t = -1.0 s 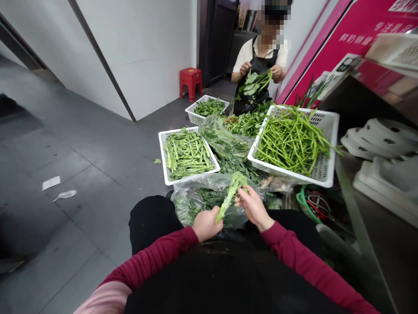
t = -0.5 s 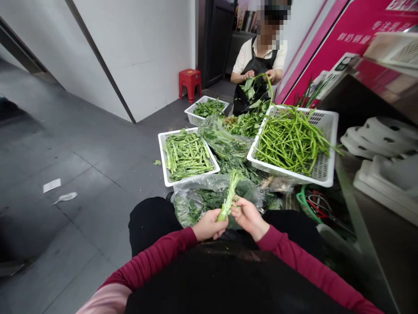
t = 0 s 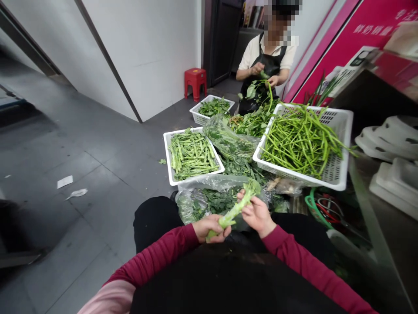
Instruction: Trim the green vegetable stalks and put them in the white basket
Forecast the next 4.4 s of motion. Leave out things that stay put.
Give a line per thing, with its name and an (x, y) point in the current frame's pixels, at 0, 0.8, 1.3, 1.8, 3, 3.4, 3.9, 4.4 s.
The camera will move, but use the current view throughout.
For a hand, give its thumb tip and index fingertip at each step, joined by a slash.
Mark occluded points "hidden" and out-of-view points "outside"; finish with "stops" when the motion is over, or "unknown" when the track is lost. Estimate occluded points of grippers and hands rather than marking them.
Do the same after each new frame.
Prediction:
bunch of leafy green stalks: hidden hidden hidden (199, 205) (227, 193) (216, 190) (196, 185) (204, 185)
right hand: (246, 195)/(246, 193) (240, 182)/(239, 185) (241, 184)/(239, 185) (238, 189)/(235, 191) (231, 194)/(233, 196) (221, 211)/(222, 212) (232, 201)/(234, 203) unknown

